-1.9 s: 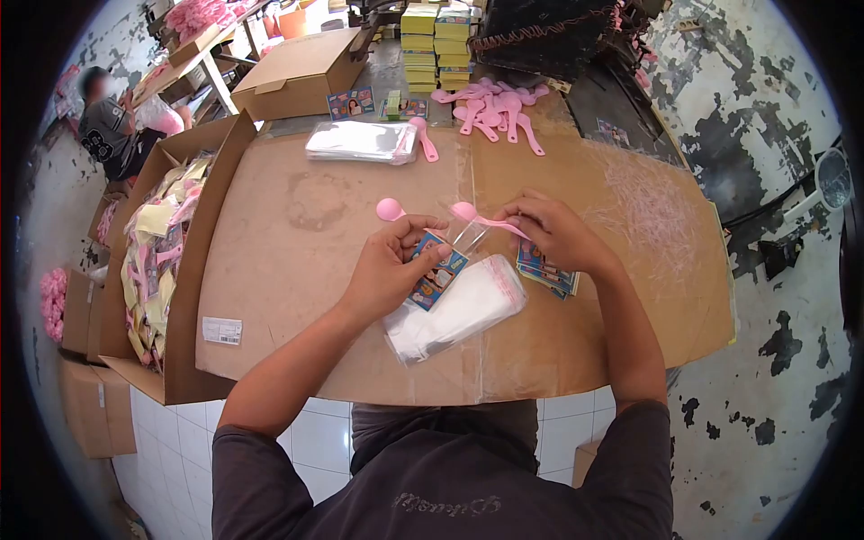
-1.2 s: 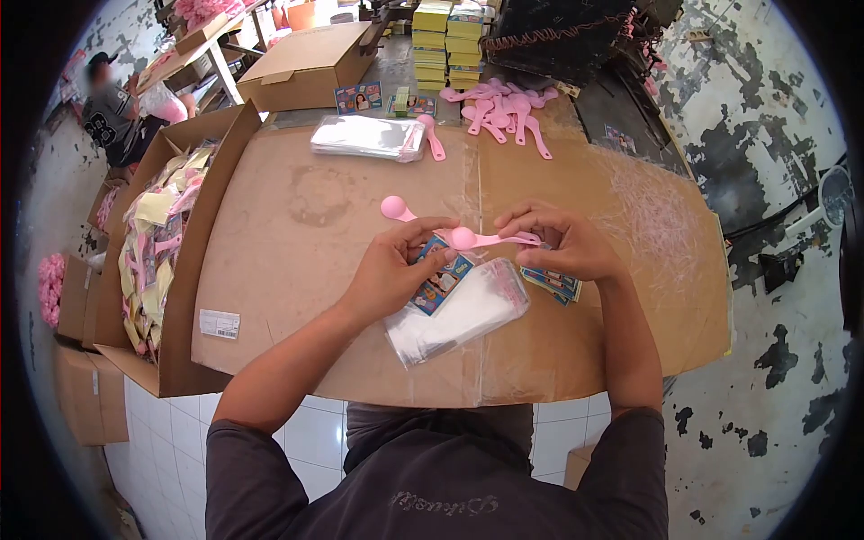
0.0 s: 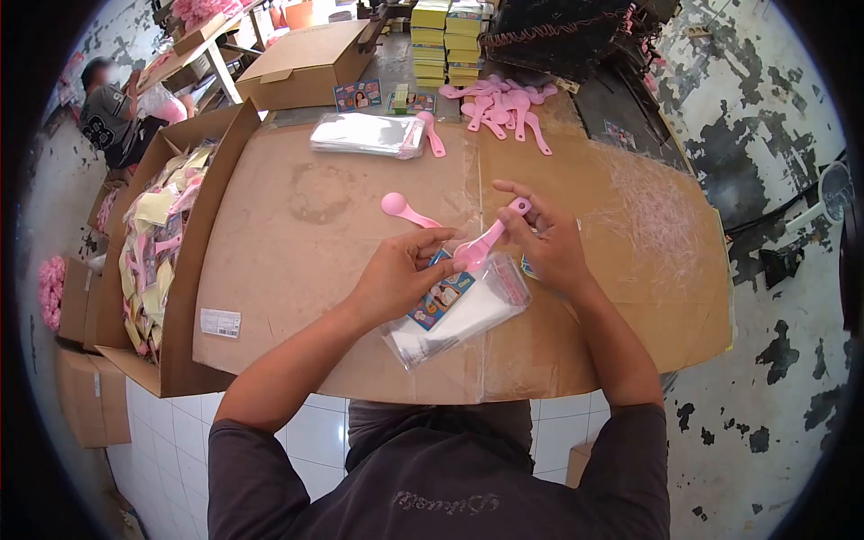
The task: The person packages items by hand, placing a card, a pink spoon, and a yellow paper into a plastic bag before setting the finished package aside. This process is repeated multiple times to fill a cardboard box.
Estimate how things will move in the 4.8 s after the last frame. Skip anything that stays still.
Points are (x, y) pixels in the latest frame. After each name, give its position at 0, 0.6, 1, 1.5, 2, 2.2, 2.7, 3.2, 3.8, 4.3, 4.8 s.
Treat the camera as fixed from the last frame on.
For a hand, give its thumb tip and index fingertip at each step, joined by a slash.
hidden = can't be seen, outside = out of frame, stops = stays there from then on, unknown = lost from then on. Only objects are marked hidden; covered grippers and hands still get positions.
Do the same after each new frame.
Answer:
pink plastic spoon: (487, 239) (439, 308) (488, 247) (470, 278) (464, 264) (462, 258) (456, 245) stops
blue picture card with yellow back: (440, 290) (423, 333) (443, 327) (472, 319) (454, 314) (455, 320) (459, 298) (461, 298) (475, 290) stops
clear plastic bag: (437, 297) (437, 313) (481, 256) (472, 299) (456, 302) (457, 308) (460, 284) (462, 286) (476, 282) stops
left hand: (457, 264)/(458, 236) (460, 282)/(483, 260) (475, 297)/(480, 229) (466, 261)/(477, 235) (456, 263)/(457, 227) (455, 270)/(462, 233) (444, 243)/(451, 223) (446, 237)/(449, 222) (451, 245)/(461, 232) (450, 244)/(460, 236) (447, 242)/(459, 228)
right hand: (503, 215)/(496, 187) (481, 269)/(464, 254) (513, 237)/(514, 227) (501, 228)/(500, 210) (468, 245)/(468, 228) (487, 224)/(486, 212) (679, 223)/(673, 199) (479, 274)/(467, 235) (495, 244)/(485, 234) (498, 251)/(487, 245) (499, 253)/(485, 225)

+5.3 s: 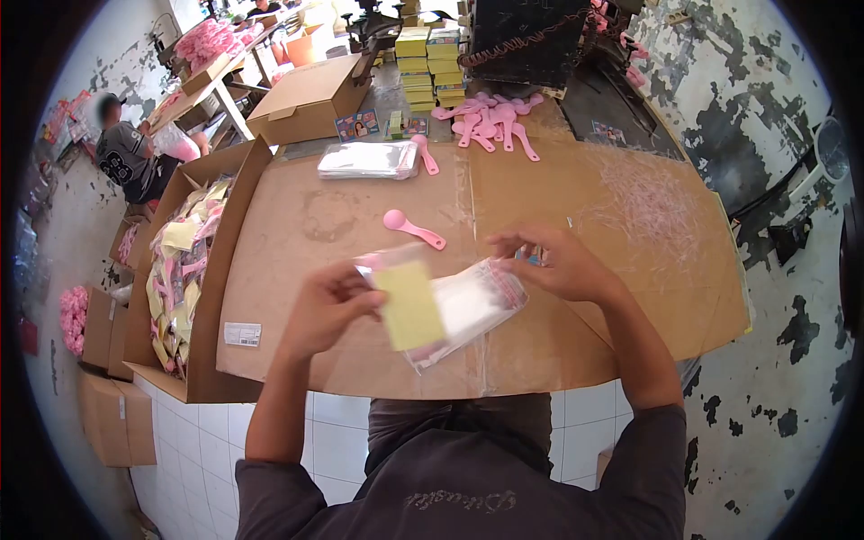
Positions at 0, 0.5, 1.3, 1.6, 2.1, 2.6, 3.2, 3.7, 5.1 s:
pink plastic spoon: (412, 228) (412, 228) (412, 228) (412, 228) (412, 228) (410, 227) (491, 240) (452, 302) (452, 331)
blue picture card with yellow back: (531, 254) (544, 252) (508, 247) (508, 237) (475, 274) (450, 295) (443, 281) (453, 313) (440, 301)
clear plastic bag: (466, 309) (466, 309) (446, 294) (448, 300) (448, 310) (446, 295) (439, 287) (450, 303) (439, 292)
left hand: (378, 292)/(383, 272) (434, 289)/(433, 258) (445, 251)/(451, 249) (457, 261)/(462, 266) (464, 279)/(469, 270) (455, 268)/(462, 252) (450, 255)/(456, 242) (460, 269)/(470, 265) (446, 259)/(454, 243)
right hand: (505, 267)/(497, 245) (552, 258)/(550, 231) (516, 257)/(510, 229) (517, 245)/(515, 214) (487, 270)/(480, 239) (444, 239)/(432, 225) (518, 226)/(506, 223) (488, 263)/(451, 233) (454, 248)/(455, 236)

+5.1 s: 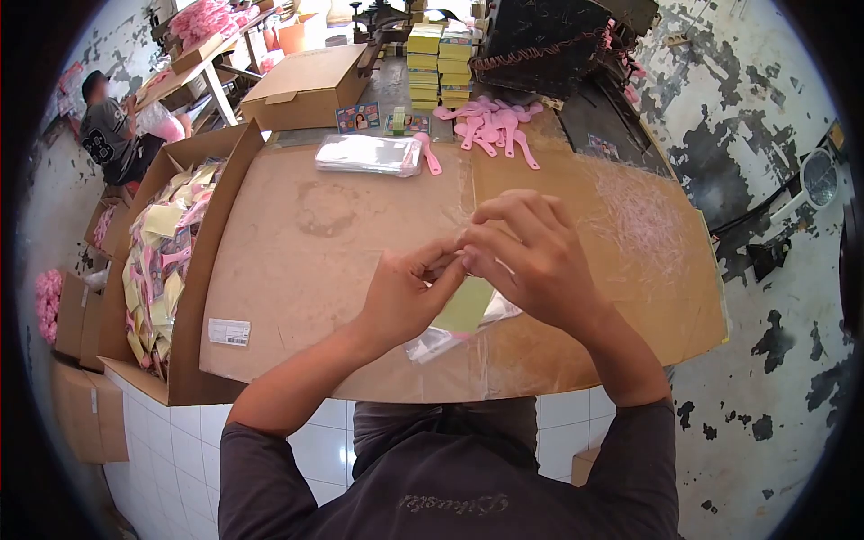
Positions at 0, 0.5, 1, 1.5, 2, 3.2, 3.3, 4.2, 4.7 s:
pink plastic spoon: (463, 335) (462, 338) (472, 293) (480, 250) hidden (444, 306) (309, 210) hidden hidden
blue picture card with yellow back: (463, 305) (462, 305) (464, 300) (477, 281) (475, 283) (410, 261) (271, 212) hidden hidden
blue picture card with yellow back: (551, 256) (551, 256) (551, 256) (551, 256) (551, 256) (551, 256) (551, 256) (527, 268) (521, 244)
clear plastic bag: (464, 297) (466, 289) (464, 289) (477, 279) (475, 281) (410, 262) (278, 212) hidden hidden
clear plastic bag: hidden hidden hidden hidden hidden (472, 306) (472, 306) (462, 300) (459, 278)
left hand: (464, 263)/(471, 247) (463, 267)/(468, 244) (459, 253)/(463, 236) (462, 254)/(469, 246) (455, 259)/(467, 247) (399, 266)/(401, 257) (260, 234)/(268, 211) (458, 267)/(455, 264) (462, 247)/(453, 225)
right hand: (481, 253)/(485, 241) (570, 221)/(573, 224) (590, 240)/(588, 210) (500, 255)/(493, 243) (504, 261)/(497, 252) (519, 259)/(515, 233) (531, 251)/(529, 229) (538, 261)/(533, 253) (522, 235)/(519, 225)

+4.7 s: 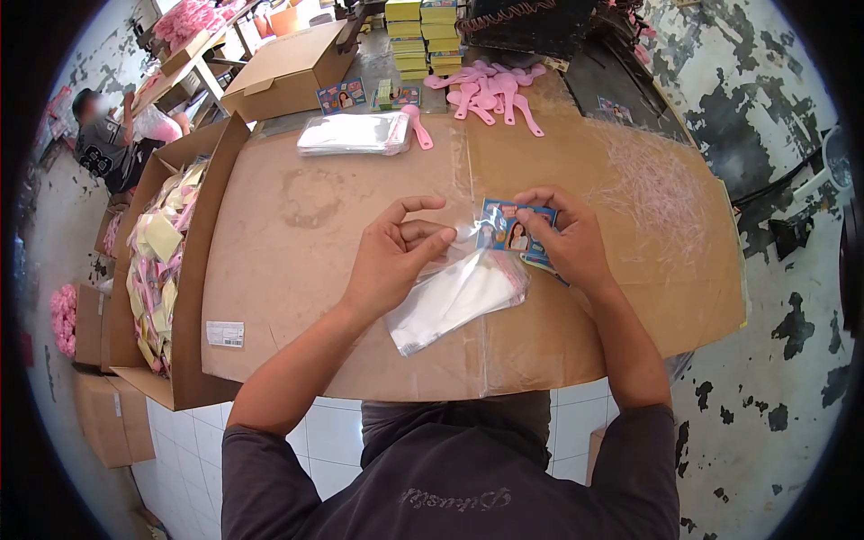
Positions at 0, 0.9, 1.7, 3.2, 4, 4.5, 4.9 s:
pink plastic spoon: (419, 126) (419, 126) (419, 126) (463, 253) (496, 250) hidden hidden
blue picture card with yellow back: (517, 228) (466, 237) (430, 258) (436, 297) (437, 306) (437, 313) (443, 323)
clear plastic bag: (445, 270) (450, 273) (425, 270) (443, 283) (466, 269) (437, 302) (445, 308)
left hand: (449, 233)/(441, 207) (457, 243)/(456, 214) (437, 230)/(440, 206) (453, 243)/(462, 237) (466, 284)/(464, 213) (452, 260)/(454, 213) (457, 277)/(462, 227)
right hand: (521, 215)/(517, 204) (500, 228)/(498, 211) (466, 227)/(456, 223) (498, 230)/(493, 208) (508, 237)/(502, 221) (470, 228)/(462, 215) (482, 204)/(485, 186)

